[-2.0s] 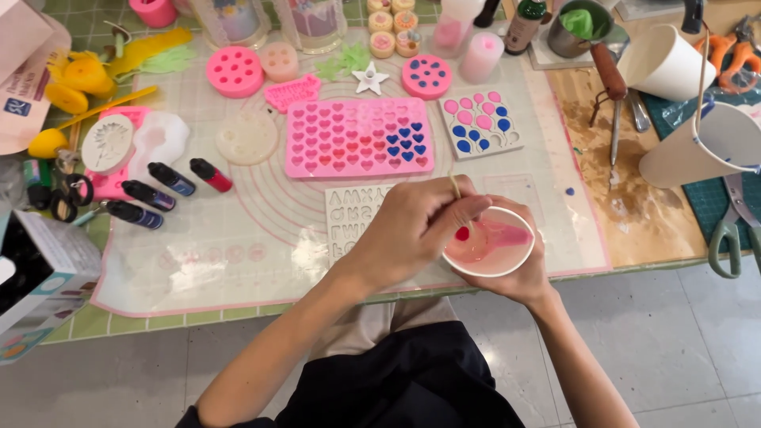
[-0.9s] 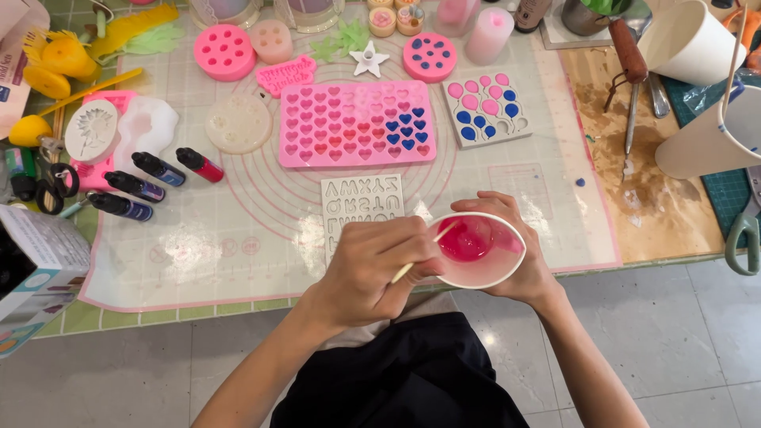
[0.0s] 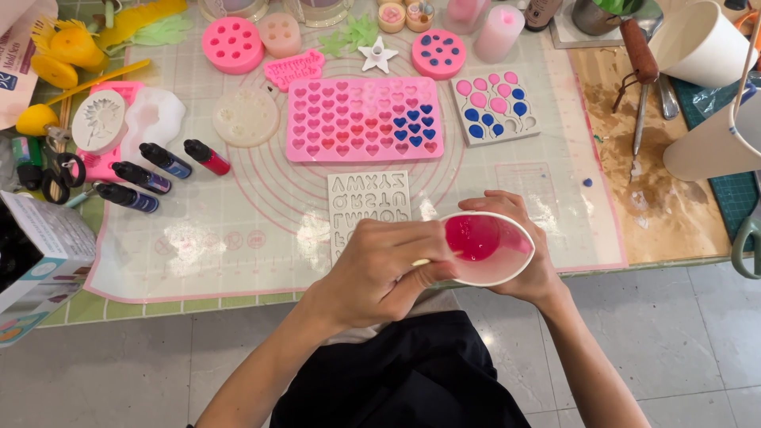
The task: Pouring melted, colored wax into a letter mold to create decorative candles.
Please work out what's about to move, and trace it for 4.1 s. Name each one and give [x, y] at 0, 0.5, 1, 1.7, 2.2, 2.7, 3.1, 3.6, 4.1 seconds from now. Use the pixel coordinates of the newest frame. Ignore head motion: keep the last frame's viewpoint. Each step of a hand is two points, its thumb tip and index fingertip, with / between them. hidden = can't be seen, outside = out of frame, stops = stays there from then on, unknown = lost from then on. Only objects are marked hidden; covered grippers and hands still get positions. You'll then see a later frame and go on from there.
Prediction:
white paper cup of pink wax: [487, 248] [492, 246] [491, 244] [489, 244] [491, 244] [493, 241] [500, 233] [508, 244] hidden
wooden stirring stick: [426, 262] [434, 261] [438, 257] [432, 254] [432, 255] [461, 267] [491, 278] hidden hidden
left hand: [454, 268]/[442, 259] [466, 273]/[453, 264] [453, 261]/[452, 250] [458, 266]/[448, 255] [460, 265]/[452, 255] [474, 272]/[470, 266] [501, 281]/[504, 265] [509, 230]/[515, 217] [547, 253]/[558, 240]
right hand: [454, 263]/[465, 220] [453, 265]/[466, 215] [452, 263]/[464, 219] [452, 263]/[465, 216] [453, 263]/[465, 215] [451, 265]/[466, 211] [458, 266]/[475, 206] [463, 254]/[481, 214] [469, 252]/[480, 207]

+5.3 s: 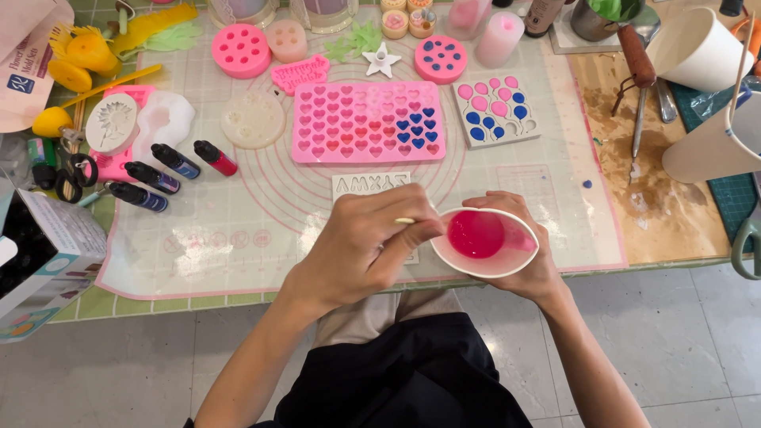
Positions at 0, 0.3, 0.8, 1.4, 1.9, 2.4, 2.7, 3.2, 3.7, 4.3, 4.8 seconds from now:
white paper cup of pink wax: [485, 243] [478, 245] [479, 242] [490, 238] [503, 238] [518, 219] [556, 232] [556, 232] [525, 207] [517, 206] [526, 201]
wooden stirring stick: [408, 221] [399, 231] [401, 236] [429, 232] [461, 245] [484, 207] [558, 191] [656, 171] [618, 178] [571, 205] [646, 185]
left hand: [441, 232]/[432, 229] [431, 239]/[421, 235] [424, 237]/[412, 240] [452, 238]/[443, 236] [480, 250]/[472, 246] [492, 212]/[478, 209] [559, 198]/[552, 176] [478, 263]/[479, 135] [475, 242]/[495, 174] [510, 268]/[473, 165] [508, 246]/[475, 170]
right hand: [458, 257]/[470, 213] [458, 255]/[475, 210] [455, 253]/[476, 208] [455, 253]/[474, 206] [456, 255]/[484, 199] [469, 258]/[517, 170] [532, 221]/[547, 171] [615, 169]/[595, 174] [585, 184]/[571, 186] [534, 212]/[529, 207] [595, 186]/[588, 188]

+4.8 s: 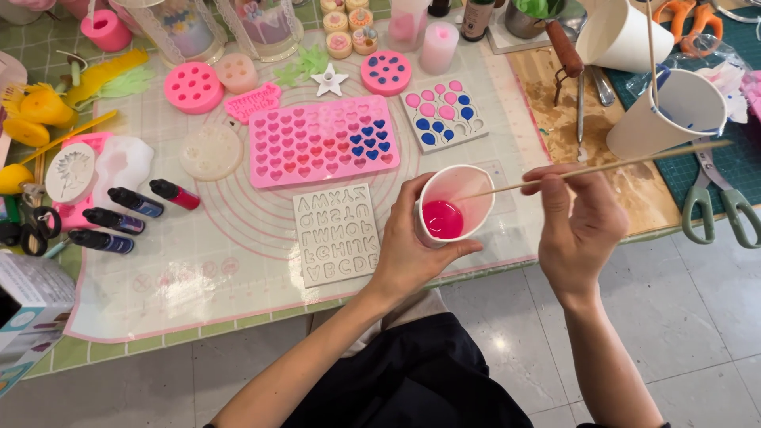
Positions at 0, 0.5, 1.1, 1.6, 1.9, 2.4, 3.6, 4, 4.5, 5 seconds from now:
white paper cup of pink wax: [454, 206] [451, 206] [148, 262] [141, 322] [170, 321] [196, 320] [216, 304] [183, 278] [198, 259] [217, 247]
wooden stirring stick: [568, 175] [647, 190] [542, 166] [496, 178] [496, 178] [496, 178] [496, 178] [496, 178] hidden hidden
left hand: [479, 245]/[437, 177] [490, 240]/[437, 172] [255, 243]/[219, 197] [239, 312]/[222, 275] [262, 315]/[249, 279] [278, 326]/[270, 290] [277, 328]/[266, 288] [246, 304]/[233, 269] [248, 303]/[240, 269] [254, 303]/[251, 260]
right hand: [546, 177]/[541, 179] [662, 188]/[654, 175] [557, 170]/[556, 157] [510, 202]/[510, 185] [345, 312]/[333, 262] [308, 321]/[302, 290] [324, 315]/[314, 276] [377, 234]/[370, 224] [381, 265]/[373, 258] [379, 282]/[372, 273]

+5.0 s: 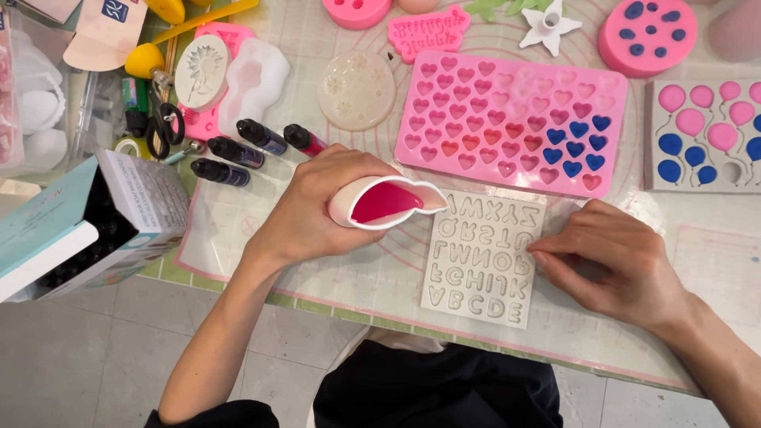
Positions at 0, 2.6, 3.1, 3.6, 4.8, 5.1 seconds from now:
right hand: [540, 256]/[539, 245] [528, 268]/[526, 255] [527, 267]/[525, 255] [527, 267]/[525, 255] [528, 265]/[526, 253] [533, 260]/[531, 248]

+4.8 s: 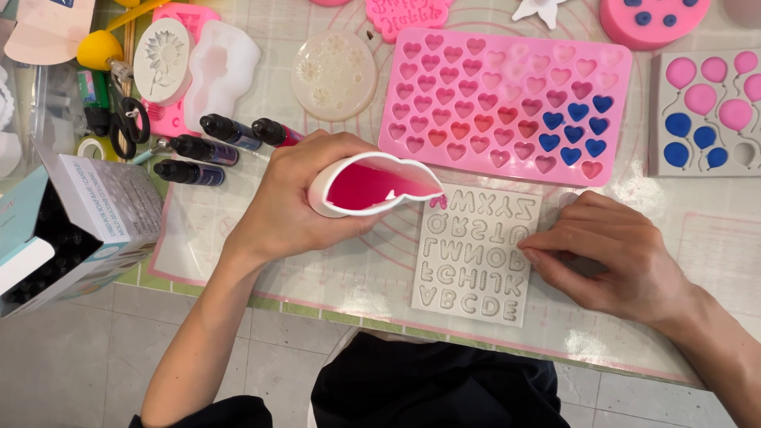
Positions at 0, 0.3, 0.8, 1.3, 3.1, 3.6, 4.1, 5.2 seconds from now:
white paper cup of pink wax: [371, 184] [374, 180] [394, 180] [399, 182] stops
left hand: [376, 220]/[382, 166] [382, 213]/[384, 162] [394, 220]/[410, 160] [400, 221]/[417, 165] stops

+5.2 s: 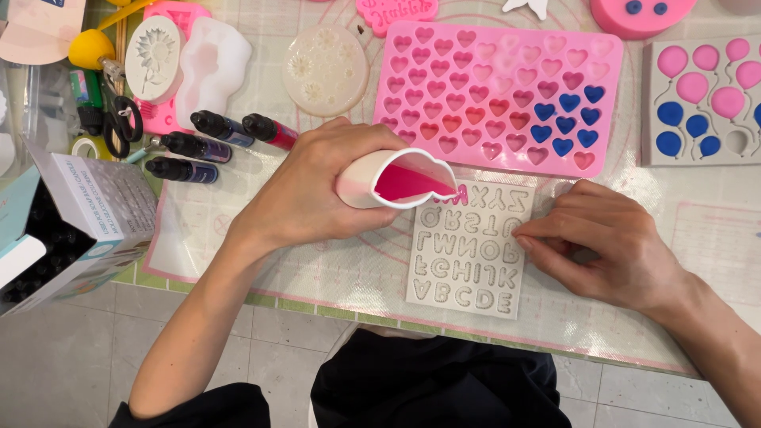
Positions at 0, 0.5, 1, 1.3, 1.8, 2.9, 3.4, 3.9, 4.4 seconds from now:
white paper cup of pink wax: [391, 178] [393, 177] [404, 183] [402, 179] [344, 157] [320, 168] [325, 167] [330, 169] [366, 188]
left hand: [392, 217]/[407, 160] [395, 217]/[411, 155] [407, 220]/[420, 165] [403, 219]/[418, 163] [371, 200]/[367, 146] [352, 195]/[333, 145] [353, 199]/[339, 149] [357, 201]/[338, 142] [383, 222]/[380, 177]
right hand: [526, 243]/[523, 231] [526, 242]/[525, 231] [527, 243]/[524, 231] [527, 243]/[524, 231] [529, 233]/[526, 218] [505, 207]/[493, 191] [514, 194]/[503, 177] [700, 140]/[665, 155] [665, 162]/[620, 188]

